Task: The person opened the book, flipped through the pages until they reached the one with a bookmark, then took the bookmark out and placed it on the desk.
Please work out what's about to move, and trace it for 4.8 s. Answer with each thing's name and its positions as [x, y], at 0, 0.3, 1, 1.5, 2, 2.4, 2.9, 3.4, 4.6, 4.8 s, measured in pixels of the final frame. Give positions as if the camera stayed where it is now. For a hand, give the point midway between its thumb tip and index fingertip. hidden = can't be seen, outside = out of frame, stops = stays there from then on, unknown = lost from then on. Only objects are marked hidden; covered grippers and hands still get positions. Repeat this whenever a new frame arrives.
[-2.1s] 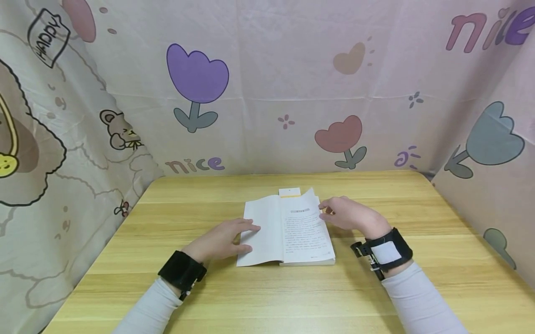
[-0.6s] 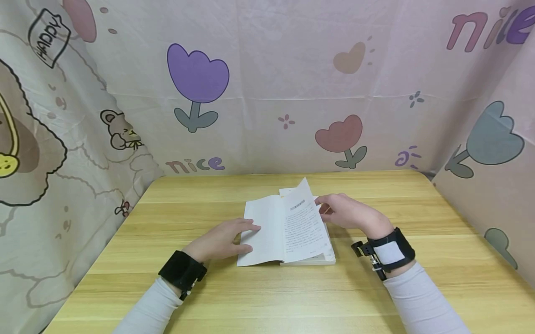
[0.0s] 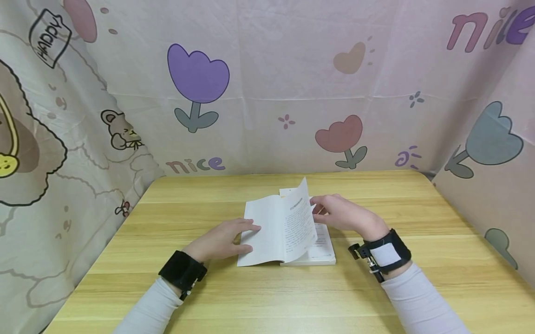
right hand: [304, 217] [301, 219] [294, 223] [287, 224] [282, 228] [279, 229] [275, 232] [272, 235] [272, 240] [276, 238]

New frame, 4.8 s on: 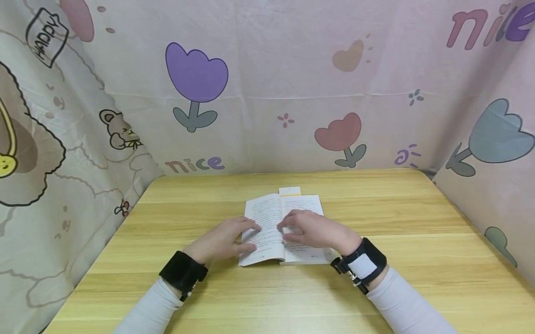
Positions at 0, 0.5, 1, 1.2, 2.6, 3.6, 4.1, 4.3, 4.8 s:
right hand: [276, 237] [293, 226] [309, 222] [315, 225] [321, 228] [315, 213] [303, 211] [297, 214] [288, 220]

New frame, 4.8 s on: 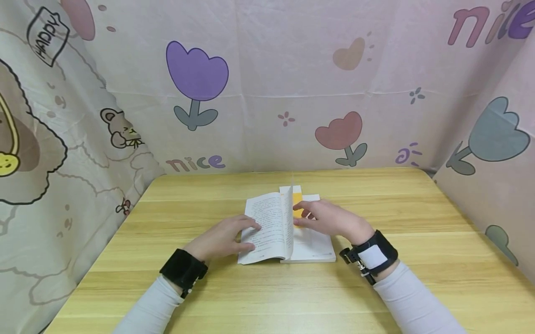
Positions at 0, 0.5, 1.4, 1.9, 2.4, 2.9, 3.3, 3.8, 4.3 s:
yellow and white bookmark: [298, 206] [298, 206] [298, 206] [298, 206] [298, 206] [298, 206] [298, 206] [288, 212] [287, 211]
left hand: [251, 241] [252, 237] [245, 210] [249, 218] [255, 232] [255, 237] [254, 239] [250, 242] [249, 243]
right hand: [289, 219] [283, 221] [276, 228] [270, 231] [267, 233] [276, 221] [299, 202] [295, 199] [292, 196]

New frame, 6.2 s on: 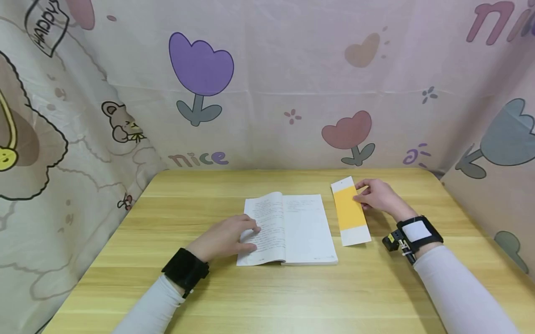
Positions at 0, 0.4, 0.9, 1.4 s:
yellow and white bookmark: [350, 211] [360, 216] stops
right hand: [352, 195] [363, 202] [355, 206] [350, 210]

